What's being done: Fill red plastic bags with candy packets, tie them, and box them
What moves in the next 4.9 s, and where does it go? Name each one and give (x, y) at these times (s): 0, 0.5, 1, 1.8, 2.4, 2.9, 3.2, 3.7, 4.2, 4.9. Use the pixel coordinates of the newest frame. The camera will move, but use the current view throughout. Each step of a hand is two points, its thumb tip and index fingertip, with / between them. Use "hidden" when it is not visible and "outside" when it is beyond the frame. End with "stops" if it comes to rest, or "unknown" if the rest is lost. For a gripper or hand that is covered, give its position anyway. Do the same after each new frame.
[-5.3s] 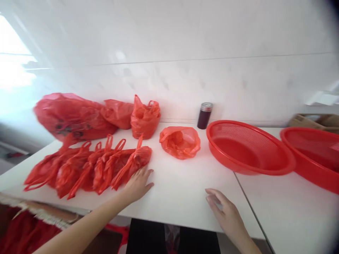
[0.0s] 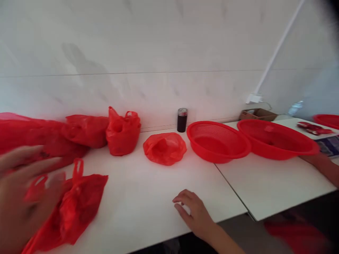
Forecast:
red plastic colander basket: (217, 143) (217, 143) (225, 139) (269, 137) stops
red plastic colander basket: (275, 140) (275, 140) (283, 118) (219, 140) stops
red plastic bag: (163, 149) (163, 149) (163, 149) (157, 154) (163, 171) (138, 183) (157, 191) (163, 186) (159, 191) (169, 188)
thin pale red plastic bag: (174, 148) (174, 148) (174, 148) (174, 148) (178, 159) (155, 162) (163, 140) (168, 133) stops
handful of red candy packets: hidden (269, 141) (272, 122) (222, 149) stops
handful of red and silver candy packets: hidden hidden (284, 126) (228, 146) (229, 150) stops
right hand: (181, 203)/(176, 202) (274, 146)/(285, 147) (291, 143)/(299, 140) (226, 161)/(229, 155) (165, 185)/(162, 171) (159, 195)/(154, 186) (157, 157)/(157, 151) (178, 193)/(173, 194) (169, 205)/(165, 186) (202, 164)/(195, 161)

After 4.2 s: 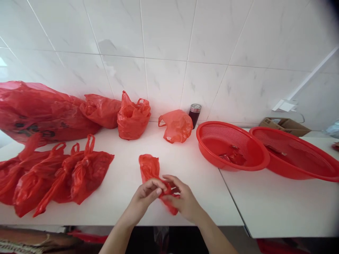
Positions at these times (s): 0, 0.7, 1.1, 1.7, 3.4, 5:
red plastic bag: (156, 181) (166, 180) (169, 183) (163, 186) (187, 205) hidden
handful of red candy packets: (231, 157) (231, 157) (231, 157) (231, 157) (216, 165) hidden
handful of red and silver candy packets: (239, 157) (239, 157) (239, 157) (239, 157) (239, 157) (218, 171)
left hand: (161, 189)/(163, 189) (139, 185)/(138, 185) (143, 184)/(143, 182) (121, 175)/(120, 172) (153, 192)/(155, 187) unknown
right hand: (163, 196)/(163, 177) (205, 165)/(199, 160) (205, 174)/(203, 168) (193, 175)/(188, 174) (217, 173)/(213, 166) (217, 176)/(212, 172)

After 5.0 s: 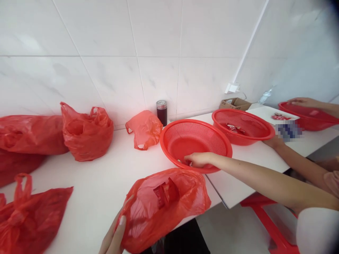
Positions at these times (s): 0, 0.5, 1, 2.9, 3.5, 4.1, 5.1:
red plastic bag: hidden hidden (161, 205) hidden hidden hidden (126, 204)
handful of red and silver candy packets: (192, 164) (184, 160) (174, 154) hidden hidden hidden hidden
right hand: (192, 168)/(188, 165) (175, 160)/(176, 160) (168, 163)/(162, 157) (136, 160)/(127, 167) (123, 181)/(117, 183) (118, 186)/(115, 190) (147, 169)/(148, 171)

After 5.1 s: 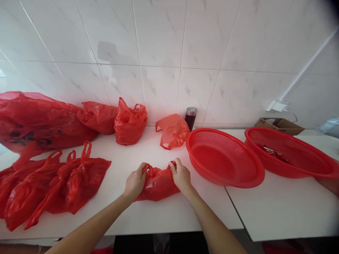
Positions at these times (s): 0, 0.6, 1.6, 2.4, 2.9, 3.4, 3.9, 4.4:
red plastic colander basket: (291, 153) (291, 153) (291, 153) (291, 153) (291, 153) (290, 155) (299, 133) (210, 161)
red plastic colander basket: (225, 157) (225, 157) (225, 157) (225, 157) (225, 157) (232, 151) (278, 149) (278, 149)
red plastic bag: (158, 183) (158, 176) (142, 179) (107, 166) (130, 160) stops
thin pale red plastic bag: (173, 131) (173, 131) (173, 131) (173, 131) (173, 131) (173, 131) (173, 131) (172, 124)
bunch of red and white candy packets: (274, 152) (274, 152) (274, 152) (274, 152) (274, 152) (278, 155) (288, 134) (215, 168)
left hand: (146, 168)/(150, 169) (146, 166)/(146, 168) (142, 170)/(143, 169) (119, 171)/(122, 165) (168, 168)/(168, 164) (201, 159)/(195, 156) (226, 170)/(224, 166) (165, 140)/(164, 140)
right hand: (171, 164)/(171, 167) (174, 165)/(174, 166) (180, 159)/(179, 157) (168, 154)/(167, 150) (274, 151)/(278, 147) (284, 169)/(289, 168) (335, 170)/outside (244, 190)/(240, 185)

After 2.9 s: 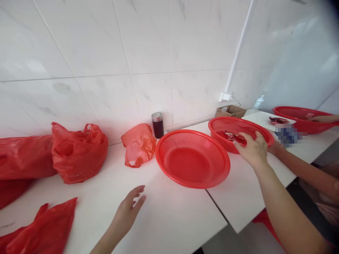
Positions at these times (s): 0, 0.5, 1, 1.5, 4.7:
red plastic colander basket: (239, 135) (246, 137) (248, 121) (182, 171) (186, 155)
red plastic colander basket: (192, 158) (198, 155) (235, 146) stops
thin pale red plastic bag: (139, 145) (139, 145) (139, 145) (137, 138) (133, 237)
bunch of red and white candy packets: (235, 138) (237, 140) (238, 123) (190, 175) (199, 163)
left hand: (140, 194)/(141, 187) (173, 173)/(169, 167) (200, 172)/(198, 168) (133, 159)/(132, 159) outside/(77, 245)
right hand: (232, 141)/(234, 135) (244, 151)/(247, 149) (274, 148)/(275, 142) (218, 192)/(214, 187) (191, 164)/(186, 156)

